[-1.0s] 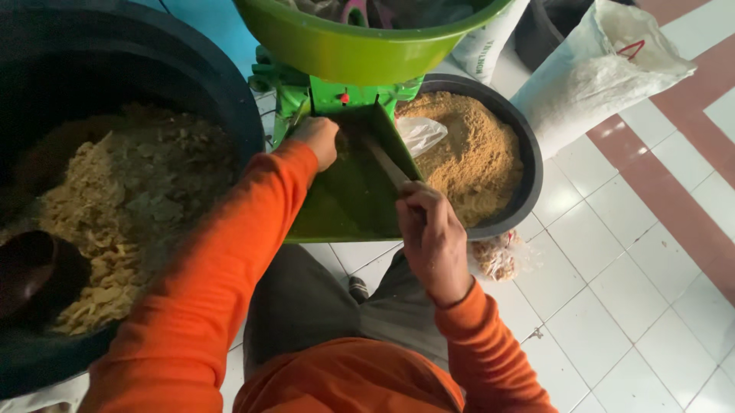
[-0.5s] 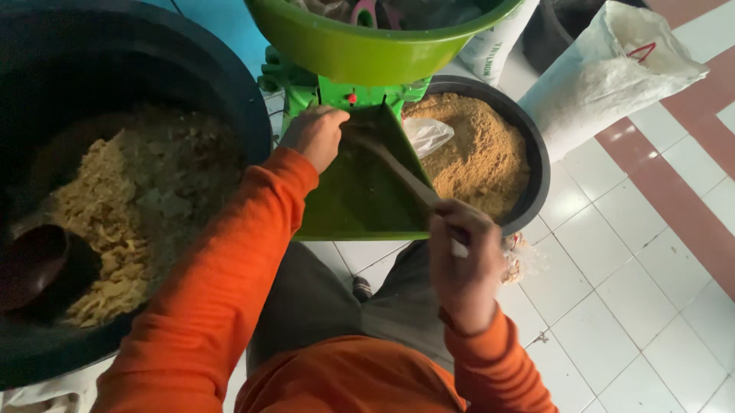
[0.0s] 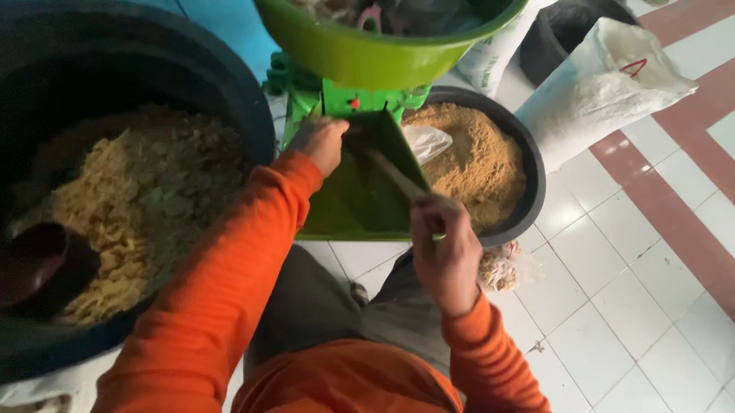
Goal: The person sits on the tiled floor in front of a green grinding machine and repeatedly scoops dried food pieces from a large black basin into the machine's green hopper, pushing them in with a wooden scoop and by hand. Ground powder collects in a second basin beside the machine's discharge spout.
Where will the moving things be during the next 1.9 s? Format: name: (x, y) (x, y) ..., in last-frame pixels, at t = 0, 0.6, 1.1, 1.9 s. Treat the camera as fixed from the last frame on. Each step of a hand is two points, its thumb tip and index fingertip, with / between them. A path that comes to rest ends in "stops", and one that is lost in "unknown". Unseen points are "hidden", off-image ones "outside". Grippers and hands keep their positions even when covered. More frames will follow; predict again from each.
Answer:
wooden spatula: (397, 177) (374, 234) (385, 234) (401, 232)
left hand: (337, 135)/(345, 131) (316, 140)/(321, 135) (311, 142)/(310, 140) (327, 147)/(338, 142)
right hand: (416, 211)/(432, 207) (383, 301)/(406, 304) (394, 310)/(423, 312) (392, 300)/(416, 287)

